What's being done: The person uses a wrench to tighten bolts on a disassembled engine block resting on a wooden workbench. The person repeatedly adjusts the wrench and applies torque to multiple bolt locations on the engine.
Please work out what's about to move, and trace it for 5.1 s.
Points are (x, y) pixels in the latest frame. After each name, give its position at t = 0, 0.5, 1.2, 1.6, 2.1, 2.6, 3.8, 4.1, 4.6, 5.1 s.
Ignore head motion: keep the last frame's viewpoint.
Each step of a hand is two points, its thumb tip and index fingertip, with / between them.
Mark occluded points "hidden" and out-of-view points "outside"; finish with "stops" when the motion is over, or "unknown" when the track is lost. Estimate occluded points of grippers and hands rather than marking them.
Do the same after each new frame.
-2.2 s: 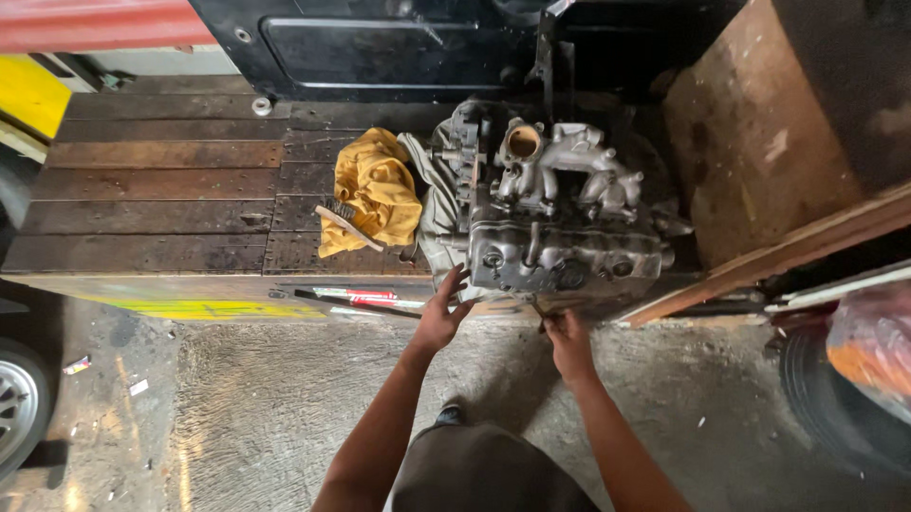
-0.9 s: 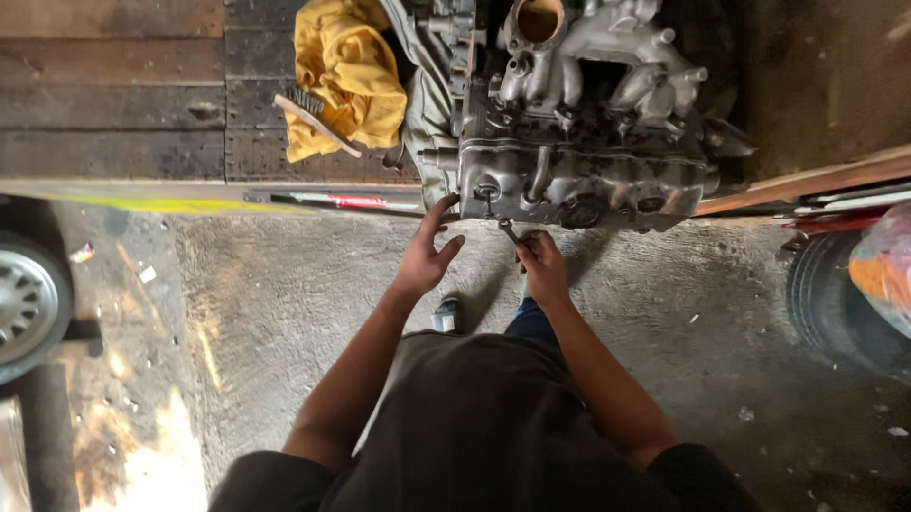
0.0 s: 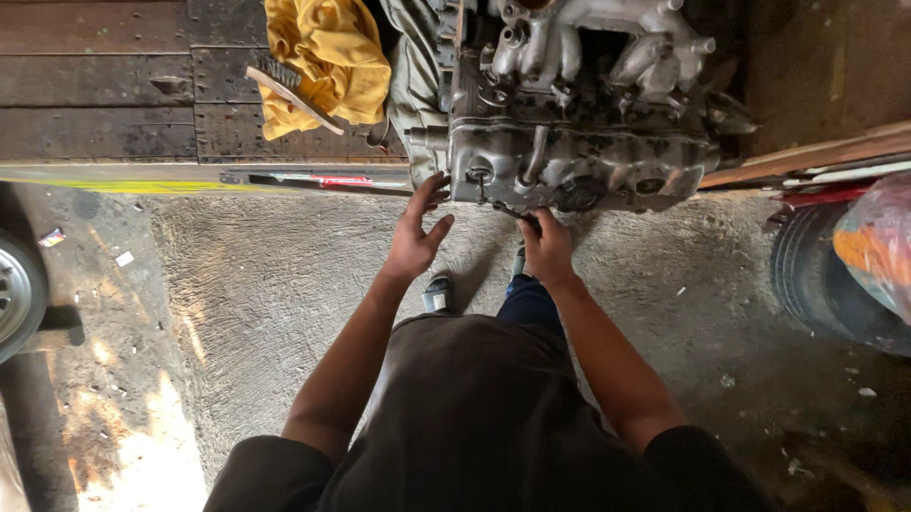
metal wrench: (518, 215) (518, 208) (534, 234) (504, 220) (501, 220) (519, 212) (544, 224) (529, 227) (499, 217) (501, 214)
right hand: (520, 222)/(527, 216) (526, 217)/(535, 220) (537, 239)/(537, 235) (505, 227)/(505, 224) (500, 223)/(499, 219) (524, 219)/(535, 218) (533, 249)/(543, 243) (543, 233)/(542, 229) (504, 223)/(503, 218) (505, 222)/(503, 218)

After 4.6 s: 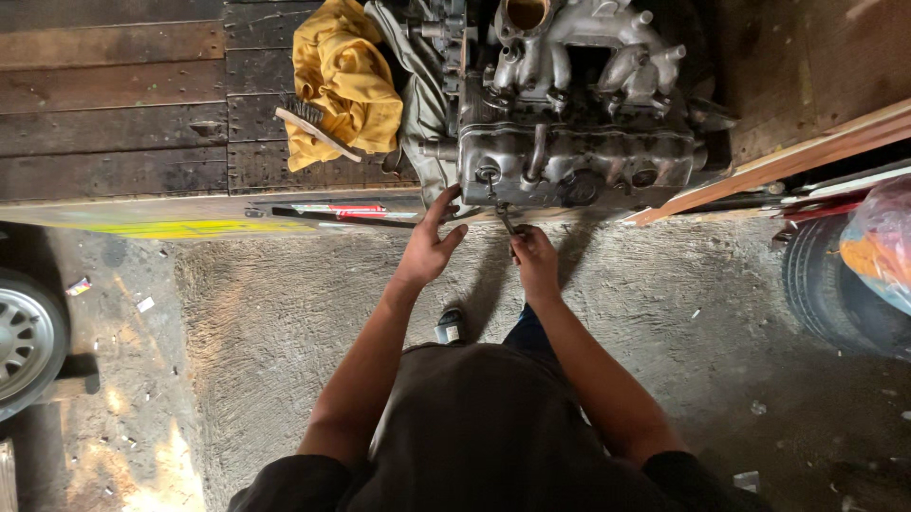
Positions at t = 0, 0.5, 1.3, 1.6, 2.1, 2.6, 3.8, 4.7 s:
metal wrench: (510, 230) (511, 228) (520, 226) (530, 215) (535, 214) (510, 235) (510, 231) (512, 203)
right hand: (515, 236)/(513, 232) (515, 235)/(514, 232) (520, 231)/(519, 224) (537, 222)/(538, 216) (543, 225)/(542, 214) (514, 243)/(512, 241) (510, 236)/(506, 228) (534, 213)/(533, 212)

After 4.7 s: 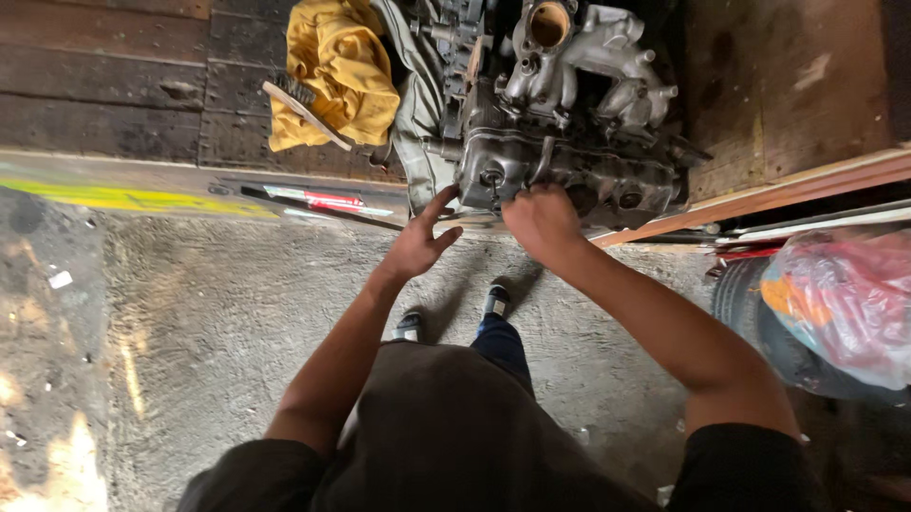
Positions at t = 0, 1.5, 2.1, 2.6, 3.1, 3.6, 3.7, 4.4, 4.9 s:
metal wrench: (507, 208) (511, 236) (519, 215) (553, 227) (494, 246) (490, 235) (488, 234) (512, 229) (529, 223)
left hand: (463, 231)/(453, 184) (482, 224)/(452, 135) (479, 220)/(462, 137) stops
right hand: (527, 218)/(526, 218) (512, 242)/(514, 242) (535, 228)/(536, 232) (558, 233)/(563, 227) (495, 252)/(493, 249) (490, 239)/(489, 236) (487, 238)/(487, 235) (511, 235)/(517, 233) (533, 231)/(544, 223)

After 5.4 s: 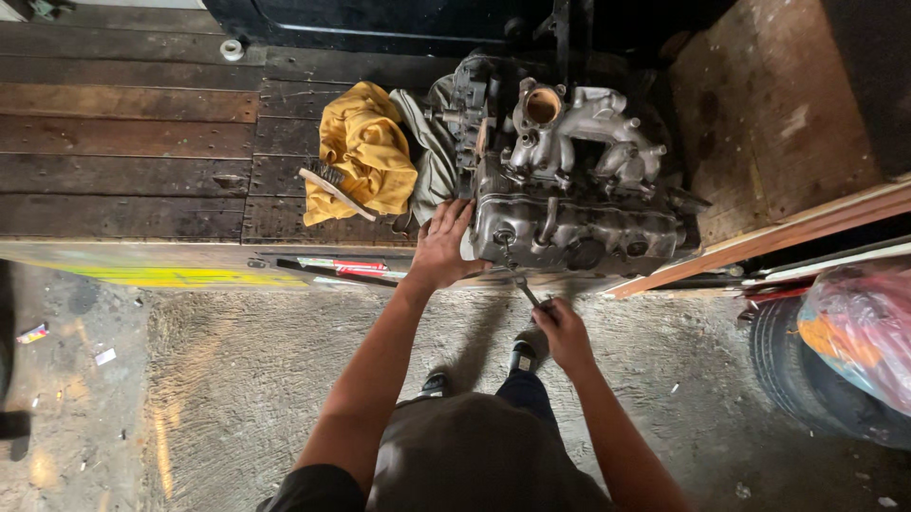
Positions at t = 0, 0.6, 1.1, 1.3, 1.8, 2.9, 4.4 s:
metal wrench: (534, 299) (535, 293) (518, 291) (515, 289) (513, 284) (530, 290) (521, 281)
right hand: (535, 313)/(535, 312) (530, 310)/(529, 311) (523, 304)/(522, 298) (517, 302)/(518, 296) (509, 289)/(508, 283) (533, 305)/(534, 302) (519, 288)/(519, 285)

